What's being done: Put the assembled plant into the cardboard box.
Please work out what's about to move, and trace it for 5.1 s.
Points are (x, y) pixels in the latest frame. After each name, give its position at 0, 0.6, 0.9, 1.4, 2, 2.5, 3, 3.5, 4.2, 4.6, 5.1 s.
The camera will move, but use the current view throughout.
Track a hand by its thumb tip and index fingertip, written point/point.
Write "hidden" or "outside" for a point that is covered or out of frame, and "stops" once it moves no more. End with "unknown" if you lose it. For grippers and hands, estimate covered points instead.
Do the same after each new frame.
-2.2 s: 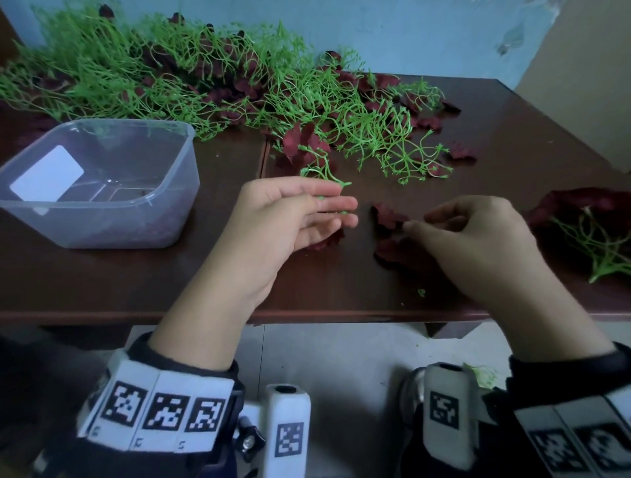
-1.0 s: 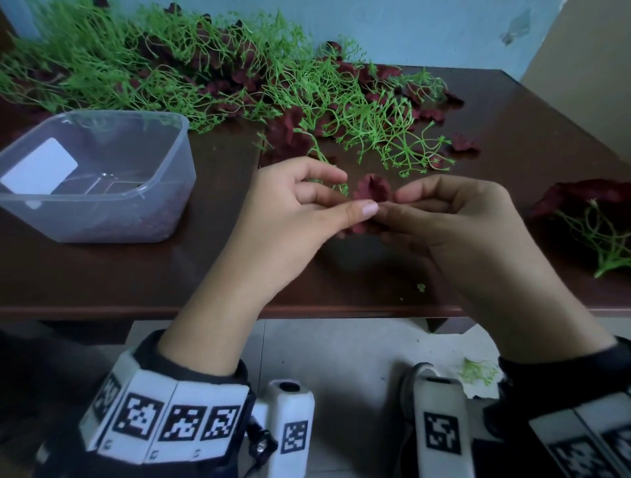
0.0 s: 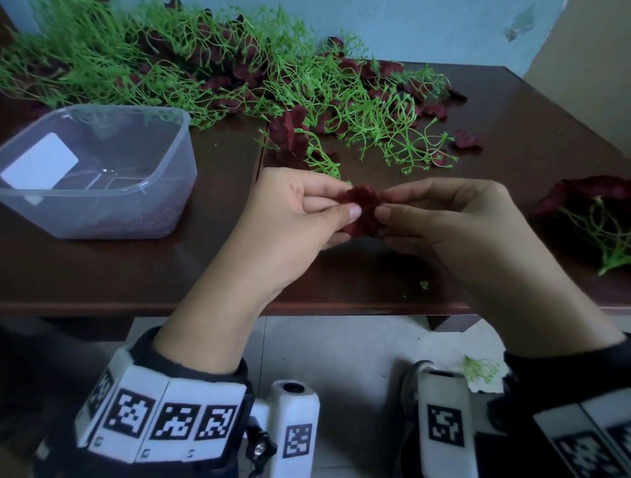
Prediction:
dark red fabric flower petal: (364, 208) (358, 201) (333, 196) (291, 164) (294, 171) (337, 184) (346, 183) (356, 176) (365, 184) (374, 182) (367, 185)
left hand: (355, 213)/(363, 197) (353, 208)/(363, 204) (335, 199)/(341, 194) (292, 165)/(302, 170) (292, 168)/(300, 173) (334, 200)/(341, 178) (345, 197)/(357, 186) (349, 192)/(365, 196) (347, 199)/(360, 189) (356, 194)/(363, 194) (296, 154)/(288, 125)
right hand: (378, 211)/(382, 200) (398, 196)/(397, 209) (412, 197)/(408, 191) (327, 229)/(320, 215) (338, 211)/(339, 205) (357, 189)/(373, 167) (357, 187)/(385, 165) (362, 191)/(394, 164) (367, 187)/(374, 189) (370, 188)/(370, 189) (361, 193)/(358, 195)

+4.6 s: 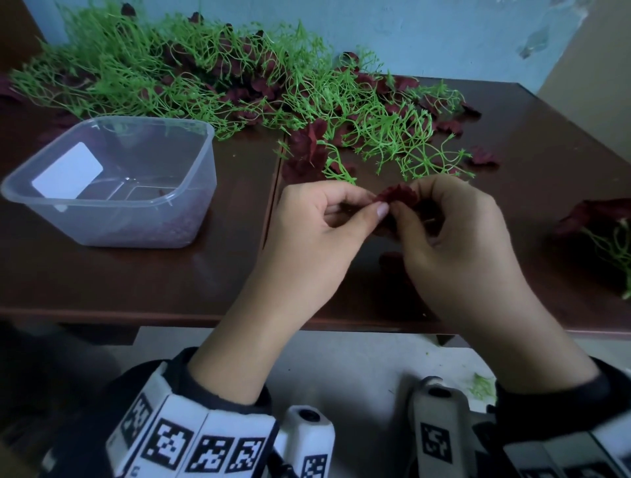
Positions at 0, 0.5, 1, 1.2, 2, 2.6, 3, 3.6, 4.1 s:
green plastic sprig with dark red flowers: (330, 168) (335, 177) (337, 190) (342, 190) (349, 207) (356, 210) (360, 216) stops
dark red fabric flower petal: (396, 199) (389, 202) (414, 193) (420, 185) (424, 183) (419, 188) (416, 189) (412, 189) (403, 189)
left hand: (378, 210)/(385, 211) (319, 169)/(313, 141) (315, 186)/(312, 193) (302, 183)/(315, 188) (333, 172)/(328, 187) (349, 218)/(345, 177) (370, 216)/(373, 190) (374, 220)/(372, 208) (364, 210)/(381, 196)
right hand: (392, 205)/(391, 206) (382, 209)/(379, 211) (408, 196)/(392, 209) (409, 190)/(386, 198) (422, 185)/(399, 200) (410, 192)/(404, 192) (406, 195)/(400, 197) (403, 197)/(394, 193) (400, 197)/(387, 195)

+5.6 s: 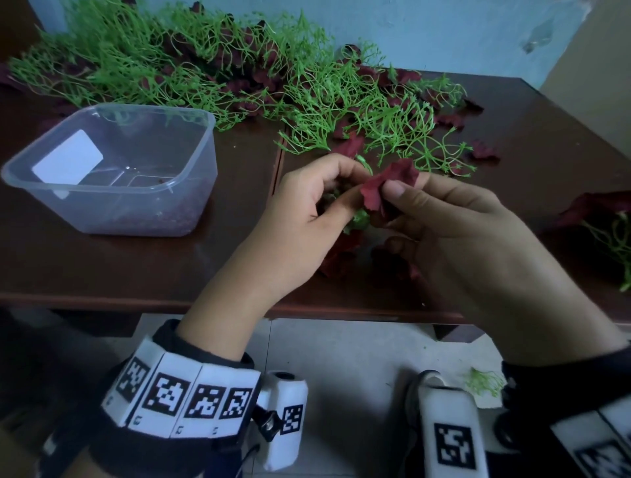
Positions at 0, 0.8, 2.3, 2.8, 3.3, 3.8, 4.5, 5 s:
green plastic sprig with dark red flowers: (355, 209) (351, 208) (351, 197) (346, 196) (346, 205) (352, 211) (339, 194) (352, 187)
dark red fabric flower petal: (387, 183) (395, 180) (391, 185) (390, 192) (394, 181) (388, 194) (336, 154) (350, 150)
dark red fabric flower petal: (394, 262) (394, 262) (394, 262) (394, 262) (394, 262) (394, 262) (393, 253) (444, 203)
left hand: (368, 193)/(374, 189) (370, 193)/(377, 187) (373, 205)/(366, 186) (373, 202)/(365, 183) (370, 193)/(365, 157) (371, 204)/(365, 180) (325, 170)/(315, 155) (329, 176)/(332, 147)
right hand: (388, 192)/(374, 196) (393, 190)/(385, 198) (389, 202)/(373, 207) (395, 194)/(388, 204) (394, 189)/(386, 194) (386, 201)/(383, 203) (385, 242)/(389, 241) (445, 200)/(436, 186)

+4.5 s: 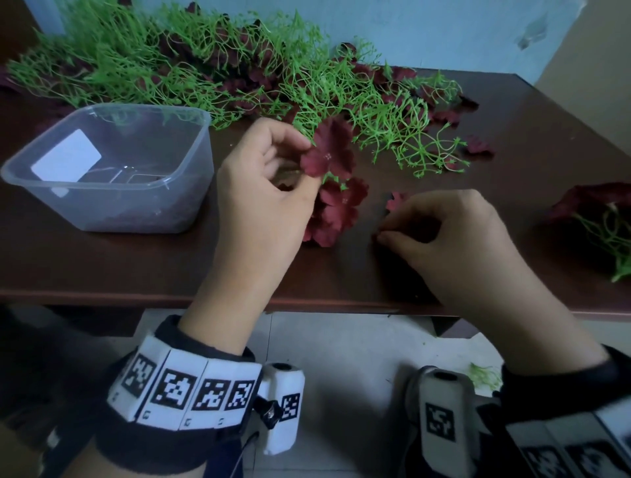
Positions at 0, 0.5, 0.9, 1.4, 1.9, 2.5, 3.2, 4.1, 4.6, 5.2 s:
green plastic sprig with dark red flowers: (330, 187) (341, 181) (369, 168) (340, 149) stops
dark red fabric flower petal: (329, 150) (343, 146) (374, 148) (371, 142) stops
dark red fabric flower petal: (386, 246) (436, 196) (430, 197) (426, 202) (409, 200) (398, 195) (395, 205) (387, 204) (393, 201) (390, 189)
left hand: (319, 165)/(308, 151) (322, 171)/(325, 143) (340, 193)/(362, 190) (404, 240)/(403, 243) (374, 216)/(381, 197) (367, 197)/(358, 171) (382, 205)/(360, 167) (374, 196)/(375, 183) (374, 202)/(379, 195) (381, 212)/(390, 201)
right hand: (379, 236)/(382, 235) (437, 194)/(428, 179) (440, 192)/(447, 190) (441, 191)/(435, 190) (423, 192)/(416, 196) (396, 197)/(397, 202) (387, 212)/(371, 206) (390, 198)/(374, 200) (397, 193)/(388, 197) (403, 180)/(390, 195)

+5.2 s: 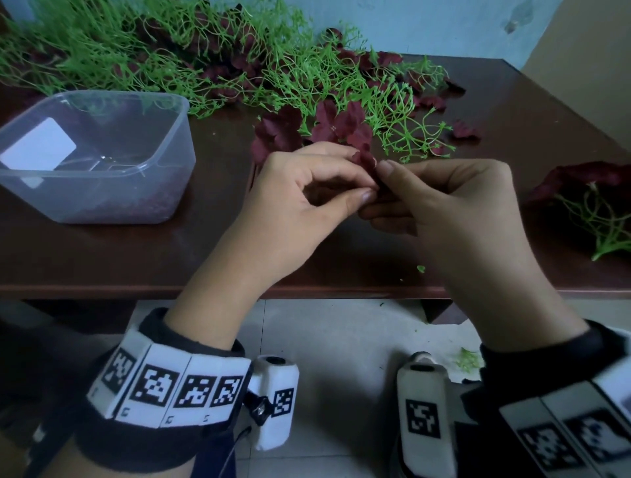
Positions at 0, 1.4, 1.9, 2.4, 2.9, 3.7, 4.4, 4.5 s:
dark red fabric flower petal: (369, 169) (367, 180) (356, 175) (357, 173) (369, 172) (363, 158) (366, 169) (359, 171)
left hand: (364, 197)/(372, 185) (360, 192)/(340, 172) (348, 185)/(325, 166) (354, 197)/(336, 175) (362, 188)/(351, 172) (349, 183)/(355, 147) (353, 178)/(356, 152) (353, 180)/(355, 144)
right hand: (384, 162)/(372, 178) (375, 181)/(365, 187) (377, 182)/(361, 175) (358, 191)/(356, 196) (380, 181)/(373, 194) (369, 170)/(366, 172) (367, 171)/(388, 162) (366, 172)/(390, 157)

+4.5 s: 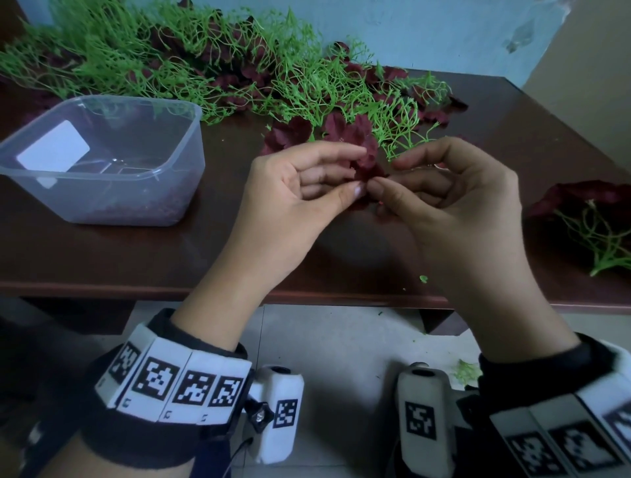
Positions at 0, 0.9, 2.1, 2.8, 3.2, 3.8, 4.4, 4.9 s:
green plastic sprig with dark red flowers: (325, 136) (325, 136) (325, 136) (342, 148) (340, 164) (336, 162) (349, 154) (365, 155)
dark red fabric flower petal: (367, 182) (374, 192) (380, 204) (403, 182) (420, 167) (409, 170) (409, 163) (410, 159)
left hand: (360, 190)/(363, 156) (364, 193)/(365, 168) (340, 195)/(342, 153) (307, 173)/(292, 156) (296, 169)/(288, 145) (335, 193)/(340, 157) (303, 129)/(270, 112) (368, 170)/(353, 166)
right hand: (374, 183)/(397, 170) (381, 184)/(391, 163) (387, 197)/(380, 205) (409, 185)/(393, 185) (423, 166)/(408, 171) (412, 170)/(395, 173) (408, 160)/(394, 157) (403, 162)/(382, 156)

